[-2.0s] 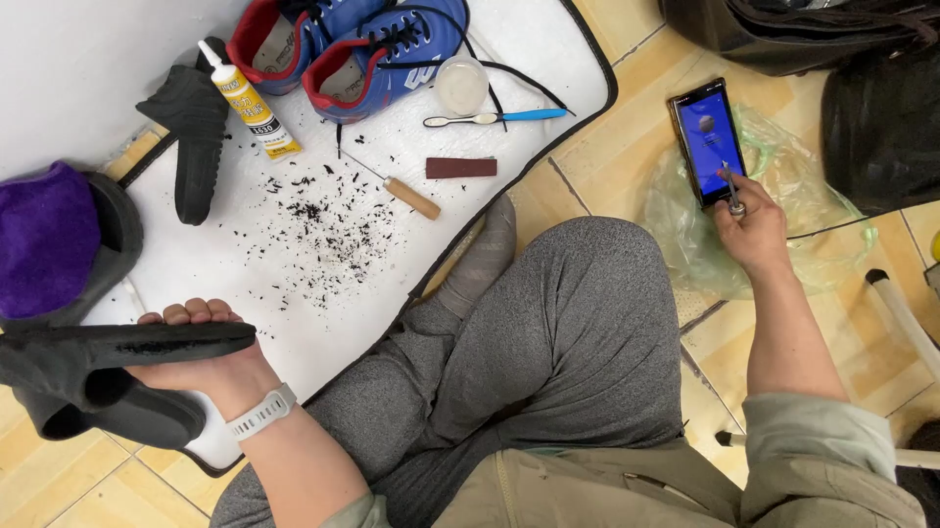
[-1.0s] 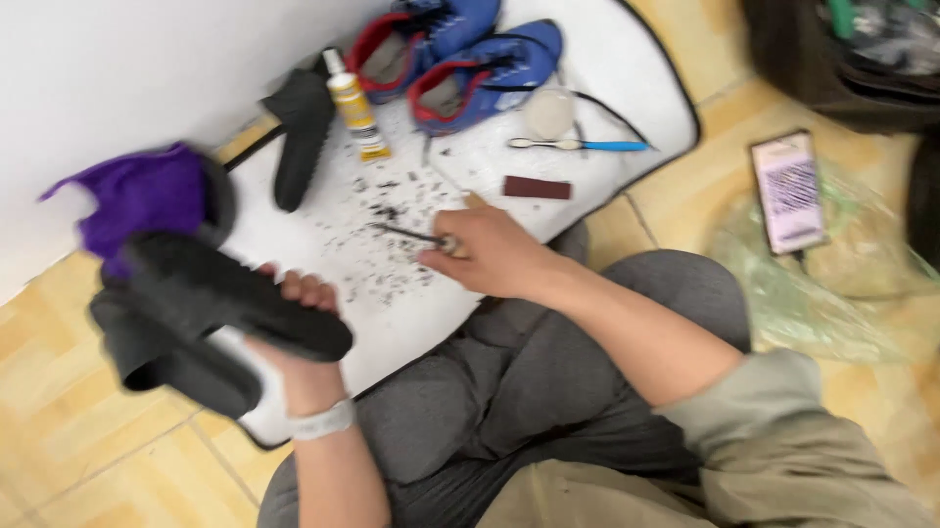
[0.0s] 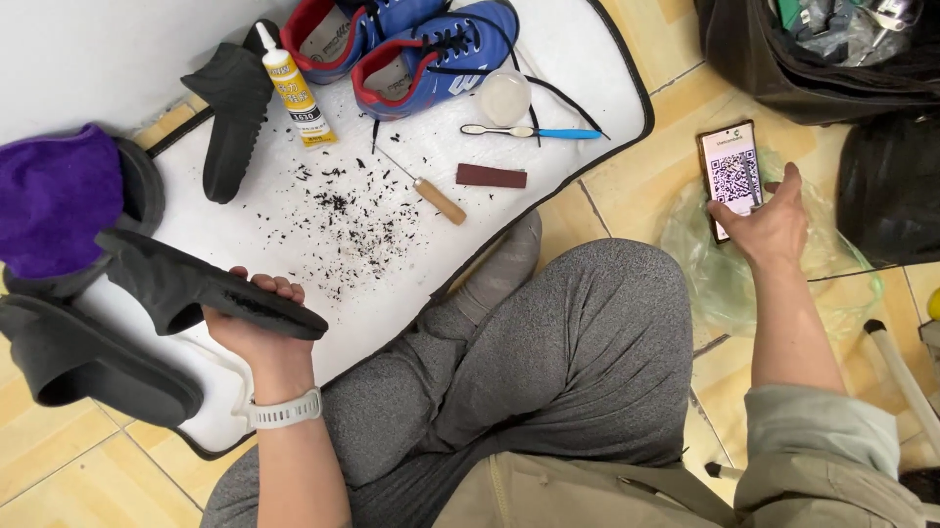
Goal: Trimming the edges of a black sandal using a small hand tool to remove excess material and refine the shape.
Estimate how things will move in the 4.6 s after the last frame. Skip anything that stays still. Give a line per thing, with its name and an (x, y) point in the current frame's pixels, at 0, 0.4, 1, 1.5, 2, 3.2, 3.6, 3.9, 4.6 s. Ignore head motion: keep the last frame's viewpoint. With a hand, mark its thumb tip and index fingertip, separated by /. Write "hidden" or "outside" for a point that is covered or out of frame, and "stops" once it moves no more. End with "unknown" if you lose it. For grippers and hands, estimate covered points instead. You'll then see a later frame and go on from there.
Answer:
black slide sandal: (203, 287) (199, 289) (201, 288) (202, 288) (202, 287) (210, 280) (220, 280) (215, 283) (198, 318)
wooden-handled gouge with dark shaft: (758, 202) (741, 190) (741, 185) (740, 182) (742, 184) (693, 198) (312, 295) (330, 314) (329, 351)
left hand: (221, 287)/(243, 274) (215, 289)/(237, 278) (219, 289)/(240, 278) (220, 289)/(240, 280) (219, 290)/(238, 278) (222, 278)/(246, 269) (226, 286)/(249, 264) (223, 283)/(241, 264) (208, 315)/(222, 289)
right hand: (712, 205)/(792, 167) (709, 190)/(787, 160) (706, 180)/(768, 172) (706, 180)/(766, 171) (704, 181)/(768, 175) (643, 193)/(668, 154) (272, 313)/(287, 264) (322, 323)/(329, 311) (331, 359)/(342, 352)

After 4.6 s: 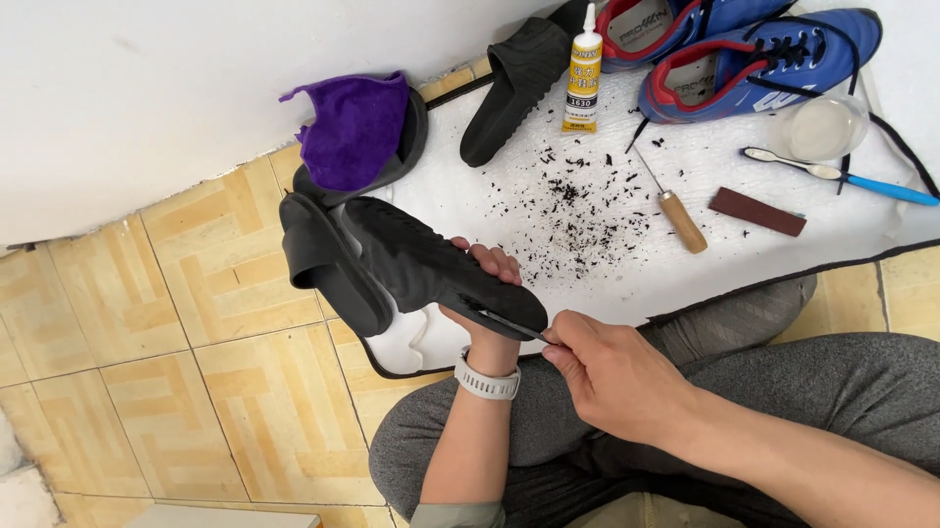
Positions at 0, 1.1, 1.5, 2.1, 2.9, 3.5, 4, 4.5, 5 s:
black slide sandal: (441, 267) (441, 265) (421, 261) (437, 253) (444, 250) (480, 221) (438, 238) (443, 245) (443, 257)
wooden-handled gouge with dark shaft: (552, 343) (551, 333) (546, 336) (541, 319) (540, 317) (631, 304) (695, 177) (728, 166) (728, 166)
wooden-handled awl with thin silver needle: (670, 202) (670, 202) (670, 202) (670, 202) (670, 202) (670, 202) (670, 202) (612, 239) (522, 341)
left hand: (447, 267)/(467, 249) (455, 262)/(470, 247) (433, 259)/(449, 241) (446, 255)/(466, 248) (446, 256)/(469, 252) (439, 237)/(459, 225) (447, 238)/(469, 230) (445, 244)/(469, 238) (453, 260)/(481, 247)
right hand: (553, 352)/(564, 350) (547, 345)/(547, 327) (555, 355)/(556, 339) (544, 330)/(560, 301) (545, 324)/(558, 305) (644, 300)/(633, 306) (672, 203)/(700, 176) (623, 248)/(607, 247) (530, 362)/(491, 298)

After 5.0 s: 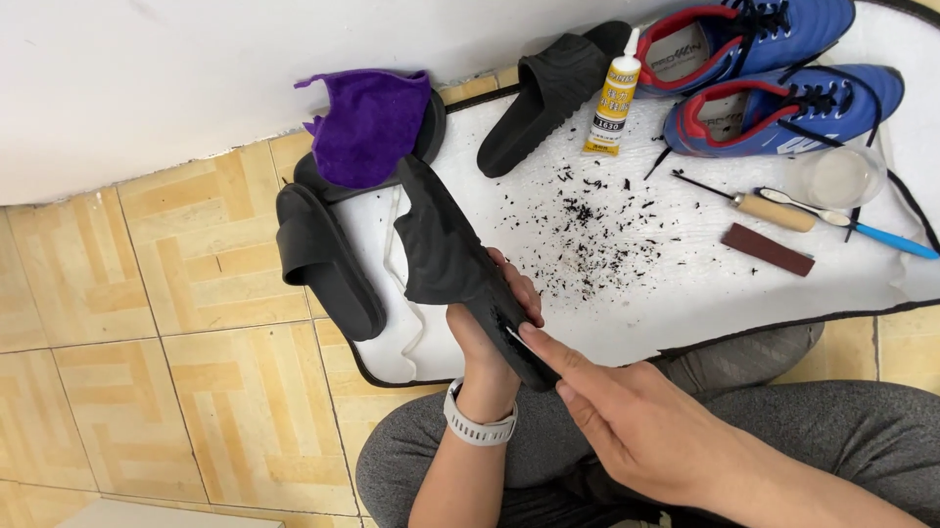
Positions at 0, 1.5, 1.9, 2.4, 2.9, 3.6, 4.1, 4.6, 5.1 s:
black slide sandal: (463, 271) (481, 272) (484, 274) (482, 266) (478, 259) (475, 261) (475, 263) (469, 260) (458, 251)
wooden-handled awl with thin silver needle: (558, 373) (565, 384) (563, 380) (560, 365) (549, 367) (561, 369) (557, 367) (552, 354) (591, 378)
left hand: (473, 275)/(503, 264) (494, 273)/(531, 269) (501, 283)/(532, 271) (497, 274)/(524, 267) (487, 270)/(515, 263) (490, 274)/(515, 266) (487, 280)/(513, 267) (483, 272)/(509, 268) (462, 254)/(499, 243)
right hand: (564, 395)/(525, 324) (567, 402)/(576, 398) (564, 398)/(576, 396) (561, 380)/(572, 372) (552, 403)/(543, 348) (568, 390)/(542, 346) (562, 388)/(542, 344) (551, 383)/(548, 345) (590, 397)/(573, 376)

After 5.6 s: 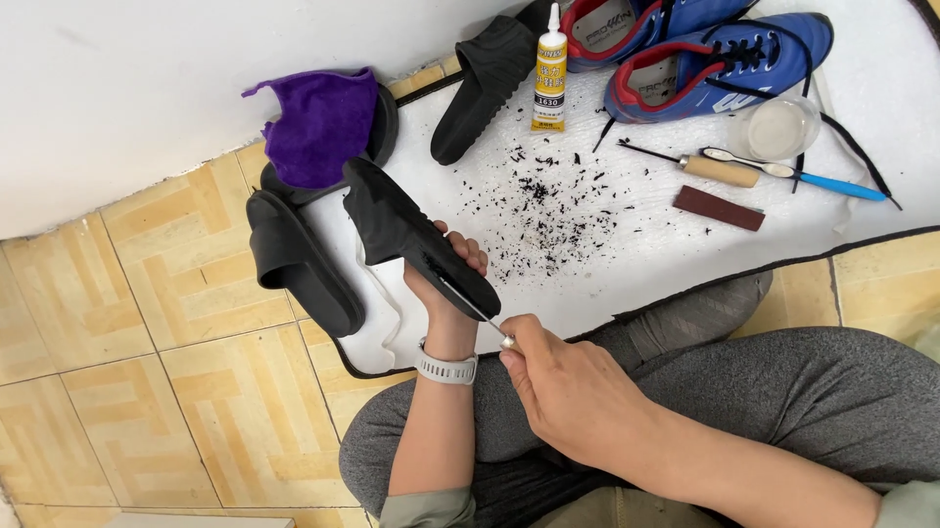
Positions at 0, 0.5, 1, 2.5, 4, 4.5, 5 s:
black slide sandal: (411, 235) (410, 236) (415, 242) (422, 230) (412, 237) (425, 218) (414, 227)
wooden-handled awl with thin silver needle: (505, 339) (504, 341) (497, 340) (516, 323) (508, 328) (542, 316) (511, 327)
right hand: (507, 359)/(509, 341) (508, 361)/(510, 344) (499, 360)/(500, 338) (517, 342)/(522, 325) (506, 348)/(516, 337) (558, 324)/(555, 331) (521, 355)/(517, 318)

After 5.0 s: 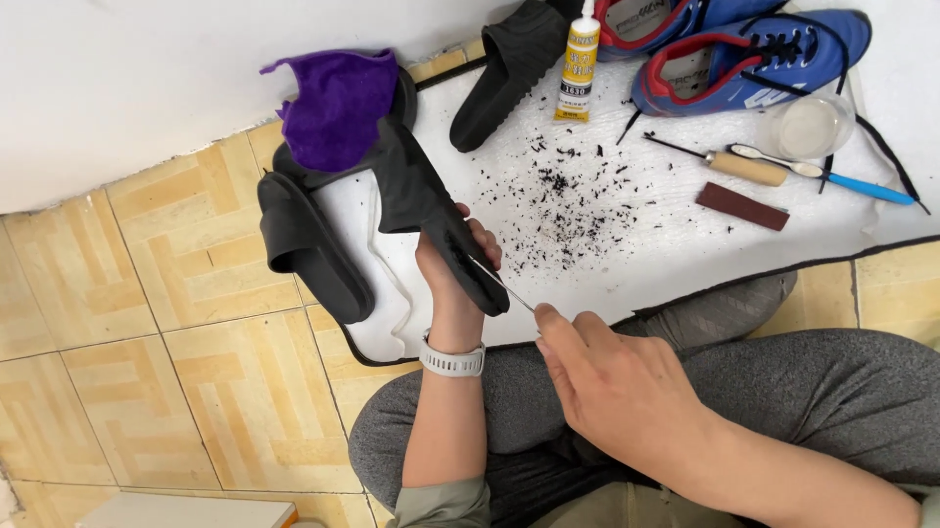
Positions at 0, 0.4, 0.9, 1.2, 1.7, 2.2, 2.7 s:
black slide sandal: (433, 214) (440, 219) (445, 217) (445, 218) (400, 214) (400, 224) (400, 227)
wooden-handled awl with thin silver needle: (538, 318) (531, 313) (537, 323) (559, 329) (595, 341) (527, 322) (523, 335)
left hand: (440, 216)/(466, 214) (444, 228)/(473, 224) (447, 223)/(479, 214) (427, 205)/(458, 198) (407, 203)/(434, 194) (415, 226)/(437, 216) (411, 226)/(432, 219)
right hand: (546, 347)/(543, 309) (543, 341)/(540, 307) (535, 343)/(539, 331) (565, 340)/(565, 338) (605, 370)/(595, 335) (540, 360)/(525, 314) (539, 370)/(519, 328)

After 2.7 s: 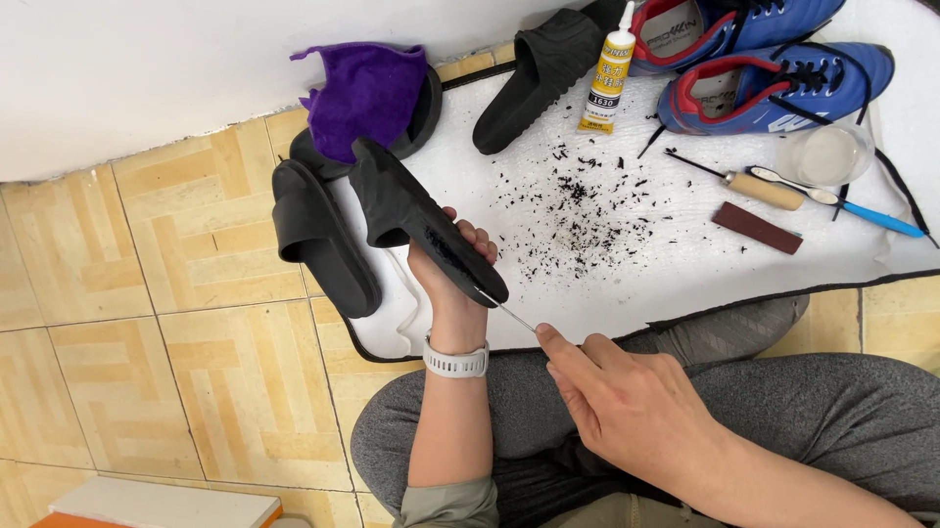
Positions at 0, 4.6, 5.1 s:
black slide sandal: (420, 221) (441, 201) (404, 216)
wooden-handled awl with thin silver needle: (545, 336) (554, 296) (563, 311)
right hand: (558, 372)/(541, 329) (588, 346)/(550, 287) (594, 356)/(555, 299)

